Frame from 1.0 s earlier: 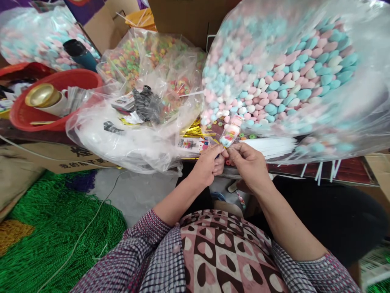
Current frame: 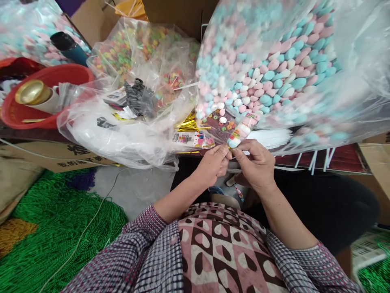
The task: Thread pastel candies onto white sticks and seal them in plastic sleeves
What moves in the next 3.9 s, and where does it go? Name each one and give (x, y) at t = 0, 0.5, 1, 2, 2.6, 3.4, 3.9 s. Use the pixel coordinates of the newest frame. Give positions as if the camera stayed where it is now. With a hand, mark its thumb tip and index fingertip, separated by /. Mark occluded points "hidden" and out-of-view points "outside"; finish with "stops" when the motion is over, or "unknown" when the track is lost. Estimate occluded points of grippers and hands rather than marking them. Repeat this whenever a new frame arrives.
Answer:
sleeved candy skewer with pink tip: (242, 131) (235, 130) (236, 131) (249, 137) (249, 135) (251, 134) (243, 133)
gold twist tie: (230, 149) (231, 148) (233, 150) (238, 154) (239, 156) (239, 153) (235, 153)
left hand: (231, 141)/(229, 156) (231, 141)/(231, 154) (235, 144)/(233, 156) (237, 151)/(235, 164) (236, 150)/(234, 165) (241, 146)/(235, 152) (238, 142)/(231, 153)
right hand: (233, 149)/(234, 153) (237, 149)/(234, 150) (239, 152)/(237, 153) (240, 151)/(238, 149) (246, 152)/(246, 153) (243, 150)/(242, 157) (241, 153)/(237, 150)

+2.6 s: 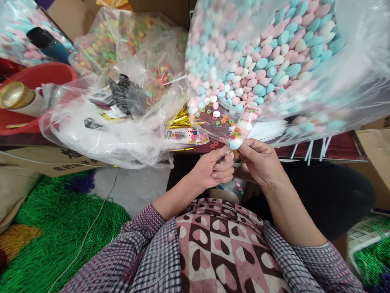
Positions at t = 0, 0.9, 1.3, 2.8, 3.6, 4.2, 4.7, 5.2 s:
sleeved candy skewer with pink tip: (243, 129) (244, 128) (236, 127) hidden (226, 128) (224, 143) (280, 174) (376, 240)
gold twist tie: (232, 151) (232, 148) (227, 148) hidden (222, 150) hidden hidden hidden
left hand: (229, 145)/(226, 161) (233, 141)/(228, 147) (230, 137)/(224, 148) (244, 145)/(265, 165) (207, 111)/(234, 140) (232, 154)/(238, 144) (254, 179)/(270, 171) (237, 148)/(241, 146)
right hand: (238, 146)/(239, 148) (236, 145)/(236, 152) (234, 148)/(230, 145) unknown

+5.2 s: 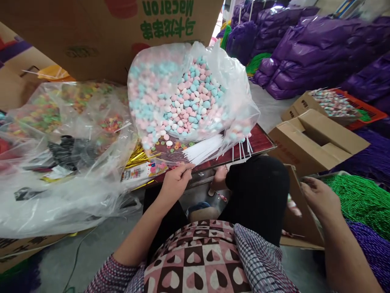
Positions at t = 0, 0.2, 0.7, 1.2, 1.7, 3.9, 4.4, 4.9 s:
clear printed plastic sleeve: hidden hidden hidden (152, 172) (152, 167) (186, 157) (194, 171) (196, 174)
left hand: (191, 169)/(196, 166) (197, 154)/(197, 153) (179, 157)/(180, 155) (148, 169)/(147, 170) (148, 161)/(150, 165) (178, 162)/(180, 175) (186, 168)/(184, 176) (189, 167)/(189, 179)

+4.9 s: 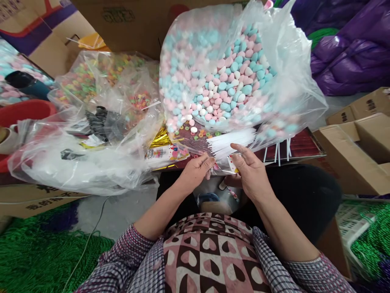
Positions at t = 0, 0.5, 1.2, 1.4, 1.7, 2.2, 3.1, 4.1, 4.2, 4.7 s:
clear printed plastic sleeve: (221, 167) (221, 168) (229, 167) (234, 167) (222, 157) (216, 148) (211, 149) (217, 162) (216, 161) (218, 170)
blue-pink-blue candy skewer: hidden hidden hidden hidden (288, 130) (321, 111) (267, 154) (274, 167) (268, 168) (268, 177)
left hand: (215, 158)/(211, 170) (216, 155)/(212, 167) (223, 162)/(215, 172) (221, 157)/(216, 169) (215, 151)/(212, 160) (206, 145)/(208, 157) (191, 149)/(198, 159) (199, 157)/(204, 166) (199, 157)/(206, 166) (204, 160)/(208, 170)

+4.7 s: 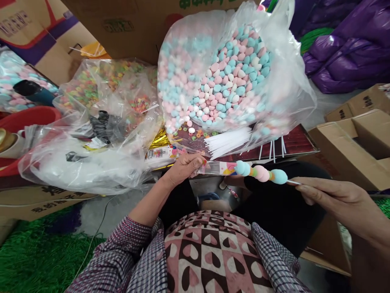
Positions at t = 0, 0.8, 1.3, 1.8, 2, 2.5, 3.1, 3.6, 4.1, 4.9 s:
clear printed plastic sleeve: (214, 168) (214, 166) (215, 165) (215, 163) (215, 162) (219, 172) (217, 168) (213, 145) (210, 138) (202, 136)
blue-pink-blue candy skewer: (261, 173) (263, 173) (262, 170) (262, 168) (259, 170) (254, 179) (234, 174) (229, 160) (225, 155) (212, 150)
left hand: (200, 159)/(205, 168) (199, 158)/(201, 168) (199, 159)/(201, 169) (199, 158)/(201, 168) (199, 157)/(203, 166) (207, 163)/(206, 172) (213, 159)/(213, 164) (168, 131)/(220, 131) (208, 142)/(226, 141) (214, 127)/(216, 135)
right hand: (299, 189)/(287, 182) (299, 188)/(289, 184) (297, 187)/(288, 184) (297, 187)/(288, 183) (295, 188)/(286, 186) (294, 190)/(282, 186) (265, 189)/(256, 190) (248, 182)/(239, 184) (243, 181)/(234, 183) (229, 177)/(223, 180)

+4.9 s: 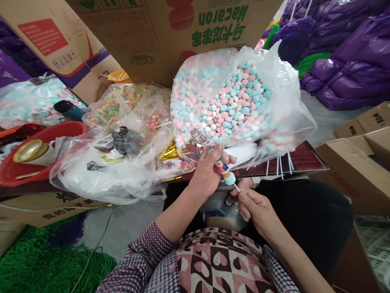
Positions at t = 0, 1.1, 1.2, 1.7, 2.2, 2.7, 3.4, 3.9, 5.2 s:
clear printed plastic sleeve: (211, 151) (229, 154) (229, 157) (227, 160) (222, 159) (220, 160) (234, 168) (213, 158) (157, 152)
blue-pink-blue candy skewer: (220, 164) (227, 152) (227, 153) (224, 158) (219, 154) (219, 159) (234, 168) (213, 158) (158, 153)
left hand: (223, 145)/(224, 151) (238, 170)/(238, 173) (235, 170)/(233, 180) (240, 175)/(235, 184) (233, 161)/(236, 157) (238, 177)/(239, 180) (234, 189)/(230, 195) (207, 172)/(207, 175) (162, 164)/(168, 171)
right hand: (237, 192)/(231, 194) (239, 184)/(233, 188) (241, 183)/(234, 185) (241, 183)/(236, 168) (236, 188)/(230, 172) (256, 177)/(247, 173) (227, 172)/(226, 158) (200, 159)/(203, 153) (188, 147)/(189, 153)

